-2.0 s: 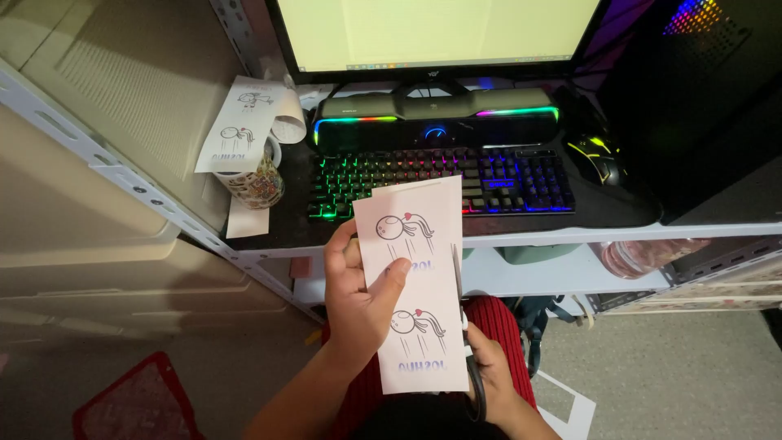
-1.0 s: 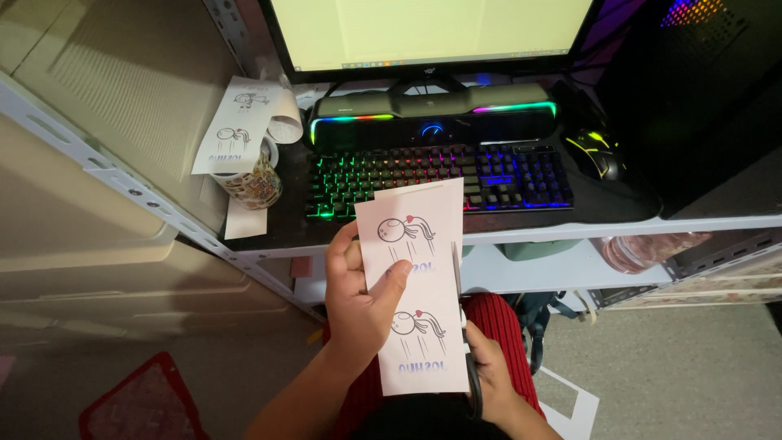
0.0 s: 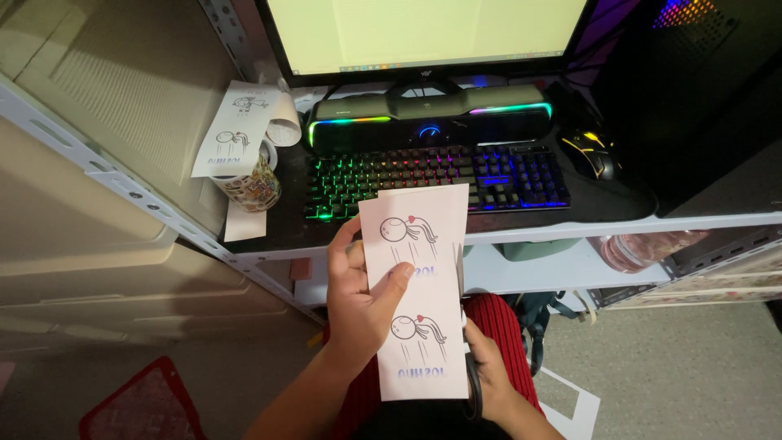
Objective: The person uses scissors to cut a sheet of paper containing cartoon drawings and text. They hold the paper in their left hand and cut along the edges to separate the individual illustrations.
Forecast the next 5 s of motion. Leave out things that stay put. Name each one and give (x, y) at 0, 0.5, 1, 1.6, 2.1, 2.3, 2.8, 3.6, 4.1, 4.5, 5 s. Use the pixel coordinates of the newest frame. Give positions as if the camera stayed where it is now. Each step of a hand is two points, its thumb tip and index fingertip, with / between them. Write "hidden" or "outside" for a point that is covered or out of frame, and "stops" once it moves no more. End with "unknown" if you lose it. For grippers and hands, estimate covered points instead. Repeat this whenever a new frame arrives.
black and white scissors: (466, 332) (469, 323) (469, 323) (472, 317) (474, 317) (477, 312) (523, 265) (564, 258) (565, 244) (564, 239) (566, 227)
cartoon paper strip with blue lettering: (418, 295) (424, 300) (424, 302) (429, 309) (430, 312) (432, 315) (438, 287) (450, 292) (457, 291) (460, 285) (461, 279)
left hand: (404, 269)/(360, 219) (414, 277)/(375, 225) (413, 276)/(368, 220) (416, 283)/(370, 217) (422, 287)/(379, 217) (425, 290)/(384, 220) (429, 274)/(415, 228) (455, 285)/(454, 256) (449, 276)/(429, 214) (432, 258)/(419, 209) (442, 249)/(441, 208)
right hand: (436, 369)/(441, 307) (440, 357)/(449, 306) (435, 361)/(444, 307) (448, 344)/(446, 312) (447, 343)/(451, 320) (450, 339)/(453, 319) (475, 296)/(491, 267) (498, 273)/(534, 247) (502, 265)/(536, 240) (508, 260)/(539, 237) (510, 243)/(538, 226)

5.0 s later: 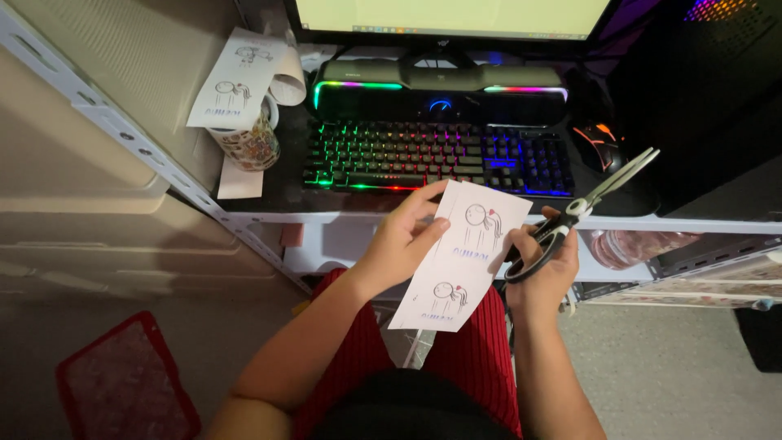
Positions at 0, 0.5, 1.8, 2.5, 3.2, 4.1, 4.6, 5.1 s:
black and white scissors: (573, 215) (561, 208) (552, 237) (515, 239) (534, 229) (496, 239) (500, 243) (493, 239)
cartoon paper strip with blue lettering: (462, 258) (454, 244) (405, 234) hidden hidden hidden hidden hidden
cartoon paper strip with pink CHERRY lettering: hidden hidden (468, 248) (431, 260) (433, 253) (417, 234) stops
left hand: (448, 225)/(451, 183) (441, 203)/(437, 163) (392, 190)/(390, 177) (430, 234)/(426, 206) (425, 220)/(424, 225) (398, 199)/(386, 178) (396, 192)/(382, 171) (429, 240)/(418, 226)
right hand: (515, 227)/(545, 212) (509, 223)/(536, 209) (493, 259)/(523, 233) (466, 266)/(489, 239) (473, 249)/(507, 224) (452, 281)/(469, 246) (461, 288)/(470, 250) (450, 278)/(468, 247)

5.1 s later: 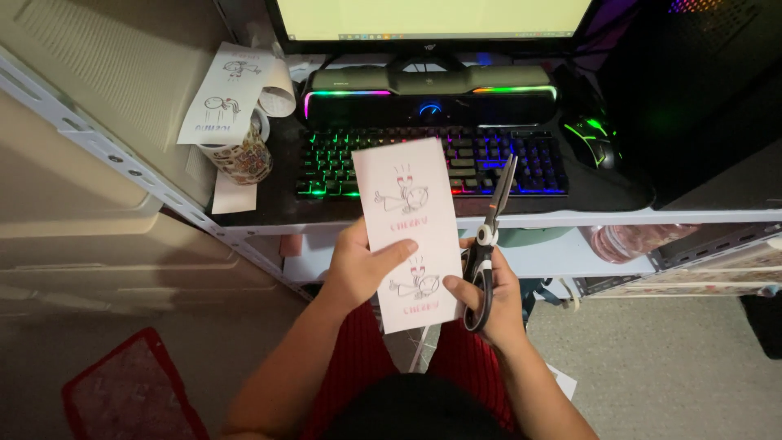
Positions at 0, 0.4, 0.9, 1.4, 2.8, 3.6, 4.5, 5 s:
black and white scissors: (486, 240) (499, 244) (490, 255) (495, 255) (497, 257) (465, 323) stops
cartoon paper strip with pink CHERRY lettering: (409, 236) (397, 226) (388, 224) (392, 226) (390, 213) (381, 197) (387, 199) (392, 199)
left hand: (421, 243)/(410, 230) (414, 219)/(397, 218) (403, 204)/(384, 211) (402, 216)/(391, 215) (395, 223)/(383, 189) (387, 205)/(373, 169) (393, 207)/(379, 170) (395, 208)/(381, 168)
right hand: (445, 280)/(463, 248) (448, 286)/(467, 248) (438, 295)/(461, 254) (443, 289)/(465, 254) (450, 294)/(467, 262) (474, 367)/(438, 323) stops

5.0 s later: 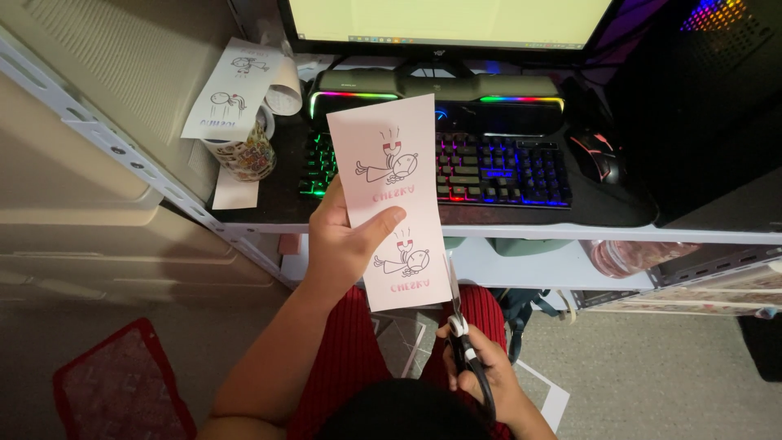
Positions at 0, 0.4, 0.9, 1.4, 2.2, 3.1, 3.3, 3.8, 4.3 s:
black and white scissors: (459, 330) (475, 315) (498, 255) (469, 288) (468, 323) stops
cartoon paper strip with pink CHERRY lettering: (392, 204) (393, 209) (407, 211) (394, 215) (397, 212) (399, 218) stops
left hand: (396, 213)/(383, 173) (397, 219)/(385, 178) (409, 237)/(399, 204) (403, 245)/(404, 229) (409, 240)/(406, 217) (412, 240)/(406, 215) (413, 239)/(407, 218) (414, 240)/(409, 220) (416, 242)/(414, 221)
right hand: (463, 377)/(437, 331) (465, 354)/(450, 314) (448, 284)/(473, 251) (454, 336)/(448, 288) (468, 364)/(447, 320) (462, 358)/(445, 321) (460, 359)/(445, 321) stops

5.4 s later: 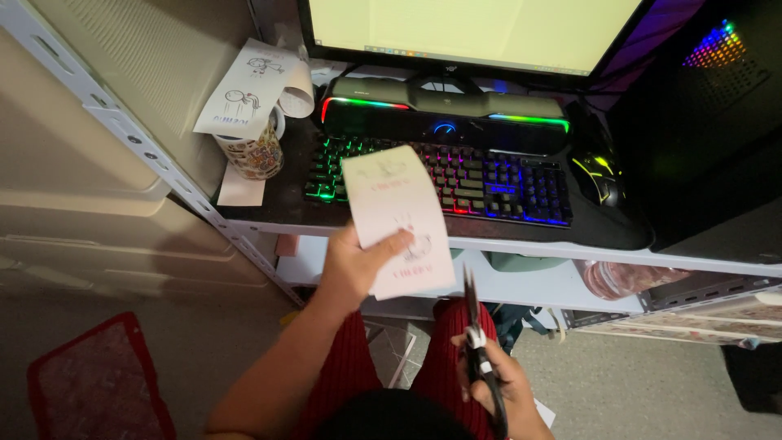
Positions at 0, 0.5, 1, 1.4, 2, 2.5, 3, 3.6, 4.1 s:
black and white scissors: (475, 343) (478, 336) (449, 326) (439, 330) (454, 333) stops
cartoon paper strip with blue lettering: hidden (353, 134) (337, 149) (328, 158) stops
cartoon paper strip with pink CHERRY lettering: (400, 221) (339, 147) (321, 160) (366, 183) (394, 199) (397, 200) (398, 200) stops
left hand: (407, 244)/(404, 223) (352, 161)/(337, 151) (335, 179)/(325, 161) (373, 218)/(311, 153) (405, 263)/(398, 213) (409, 266)/(401, 217) (410, 266)/(403, 218) (411, 267)/(405, 219) (414, 268)/(409, 220)
right hand: (476, 380)/(454, 341) (473, 367)/(456, 333) (444, 355)/(430, 327) (435, 363)/(418, 325) (451, 372)/(426, 326) (452, 371)/(432, 326) stops

